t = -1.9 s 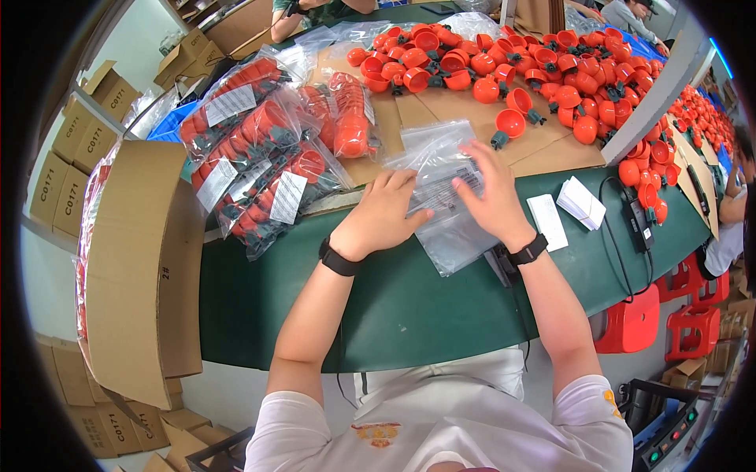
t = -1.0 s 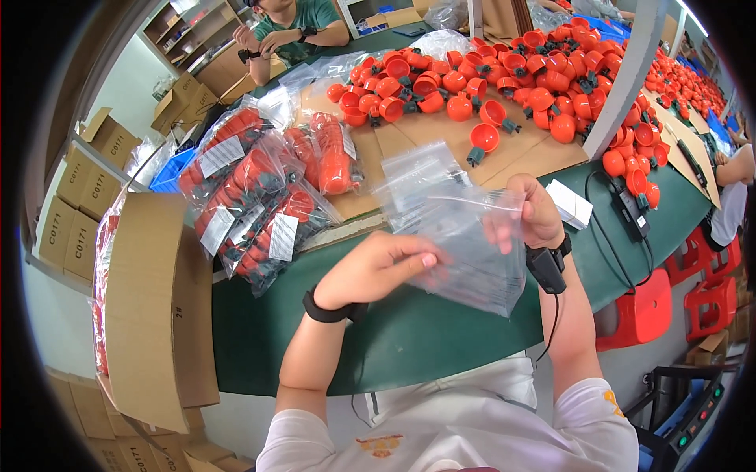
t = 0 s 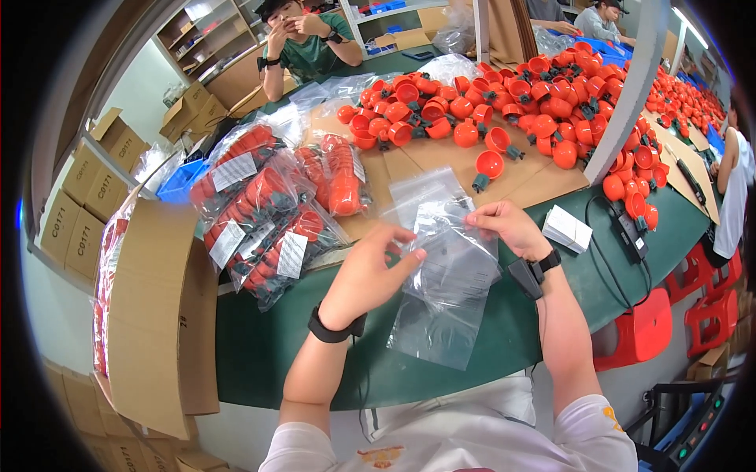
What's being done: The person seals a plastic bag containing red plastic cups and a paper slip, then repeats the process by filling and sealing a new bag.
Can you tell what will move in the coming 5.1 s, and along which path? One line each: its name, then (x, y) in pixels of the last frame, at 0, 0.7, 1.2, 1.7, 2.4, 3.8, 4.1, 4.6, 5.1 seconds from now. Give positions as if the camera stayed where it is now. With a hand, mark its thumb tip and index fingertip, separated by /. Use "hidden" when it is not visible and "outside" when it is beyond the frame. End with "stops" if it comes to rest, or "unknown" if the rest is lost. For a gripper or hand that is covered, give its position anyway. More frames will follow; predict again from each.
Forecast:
clear plastic zip bag: (446, 283) (441, 293) (440, 296) (434, 300) (437, 299) (432, 274) (432, 277) (416, 286) (433, 261)
left hand: (419, 253)/(406, 226) (408, 247)/(404, 246) (413, 228)/(403, 225) (446, 263)/(447, 282) (440, 267)/(437, 287) (420, 251)/(414, 248) (412, 244)/(398, 252) (415, 254)/(409, 260) (383, 236)/(384, 235)
right hand: (470, 216)/(465, 222) (460, 229)/(455, 237) (458, 240)/(458, 241) (444, 267)/(450, 265) (448, 260)/(456, 277) (446, 241)/(460, 245) (456, 233)/(472, 242) (447, 263)/(437, 255) (480, 214)/(471, 217)

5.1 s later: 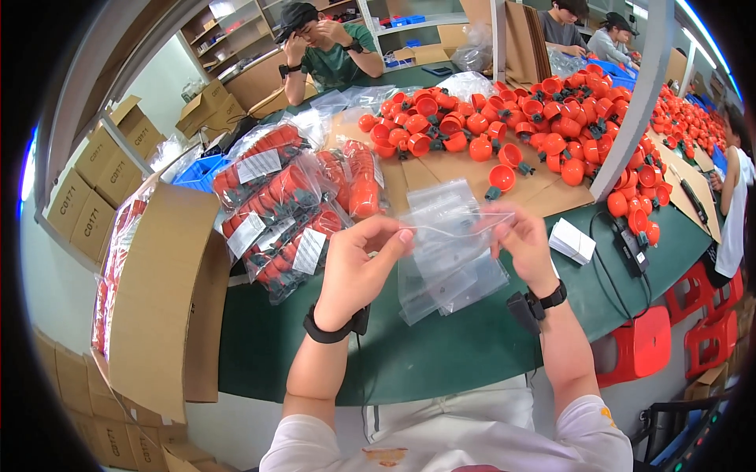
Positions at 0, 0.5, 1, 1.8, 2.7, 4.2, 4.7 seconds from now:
clear plastic zip bag: (449, 262) (434, 269) (419, 295) (372, 296) (381, 276) (417, 266) (422, 270)
red plastic cup with dark valve: (502, 179) (502, 179) (502, 179) (502, 167) (431, 259) (408, 243) (424, 243)
left hand: (406, 235)/(406, 234) (413, 251)/(414, 244) (405, 257)/(405, 248) (371, 219)/(372, 219) (386, 234)/(388, 230) (433, 266)/(396, 187) (435, 277)/(423, 225)
right hand: (494, 222)/(486, 224) (467, 258)/(463, 252) (452, 318)/(430, 246) (500, 187)/(512, 184) (488, 255)/(475, 248) (454, 247)/(453, 234) (446, 269)/(448, 254)

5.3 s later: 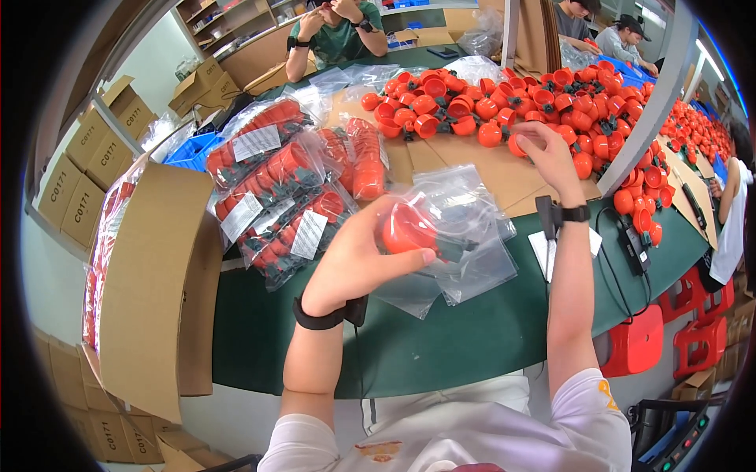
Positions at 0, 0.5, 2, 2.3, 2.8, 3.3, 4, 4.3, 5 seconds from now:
clear plastic zip bag: (435, 245) (429, 239) (434, 228) (435, 232) (441, 245) (440, 241) (440, 246) (445, 248) (444, 241)
red plastic cup with dark valve: (410, 231) (402, 228) (409, 228) (406, 229) (405, 227) (407, 230) (426, 243) stops
red plastic cup with dark valve: (519, 145) (514, 149) (425, 207) (426, 204) (423, 206) (431, 212) (435, 227) (444, 223) (443, 225)
left hand: (432, 260)/(420, 212) (419, 253)/(412, 202) (434, 245)/(416, 188) (434, 243)/(418, 189) (431, 240)/(429, 198) (432, 242)/(425, 202) (460, 265)/(434, 206) (461, 265)/(438, 208) (460, 259)/(440, 203)
right hand: (515, 143)/(515, 129) (526, 172)/(532, 163) (464, 177)/(468, 164) (482, 216)/(468, 161) (506, 201)/(502, 145) (484, 202)/(470, 196) (478, 258)/(447, 235) (487, 257)/(451, 226) (476, 258)/(460, 240)

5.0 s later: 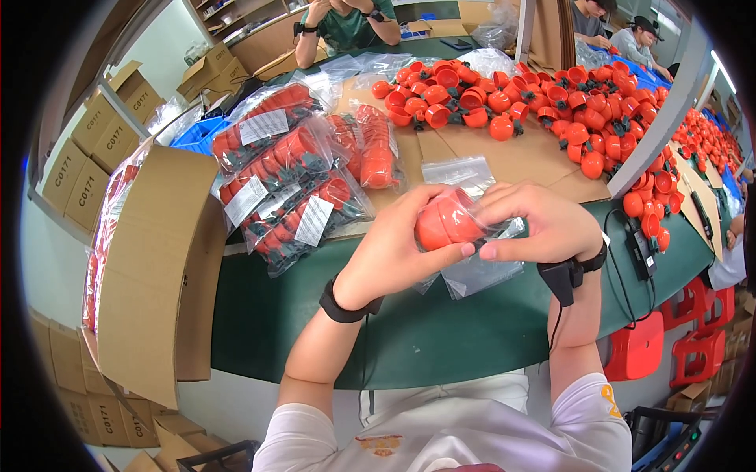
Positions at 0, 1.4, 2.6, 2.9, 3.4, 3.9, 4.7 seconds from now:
clear plastic zip bag: (454, 234) (451, 217) (425, 217) (432, 222) (436, 230) (452, 237) (452, 238)
red plastic cup with dark valve: (437, 230) (426, 215) (400, 208) (407, 217) (411, 223) (424, 227) (433, 227)
red plastic cup with dark valve: (456, 217) (439, 204) (410, 197) (419, 209) (425, 213) (435, 215) (443, 218)
red plastic cup with dark valve: (501, 129) (501, 129) (500, 169) (496, 168) (454, 202) (451, 199) (457, 208)
left hand: (469, 253)/(451, 194) (458, 236)/(429, 175) (434, 225)/(406, 171) (439, 244)/(417, 184) (447, 250)/(426, 186) (460, 246)/(438, 188) (471, 244)/(443, 194)
right hand: (486, 253)/(471, 233) (502, 178)/(476, 169) (510, 160)/(506, 119) (518, 161)/(547, 68) (491, 201)/(487, 161) (495, 217)/(497, 191) (498, 225)/(500, 214)

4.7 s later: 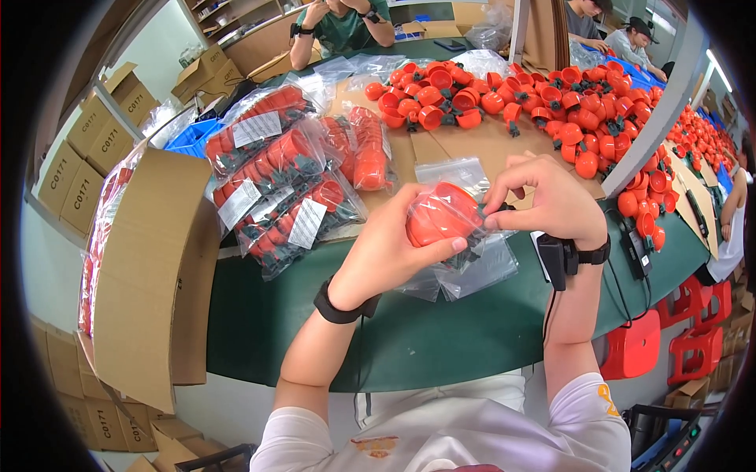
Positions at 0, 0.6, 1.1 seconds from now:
red plastic cup with dark valve: (428, 229) (429, 233) (423, 251)
red plastic cup with dark valve: (451, 209) (450, 213) (432, 209)
right hand: (492, 226)/(494, 215) (475, 244)/(456, 231) (481, 221)/(472, 213)

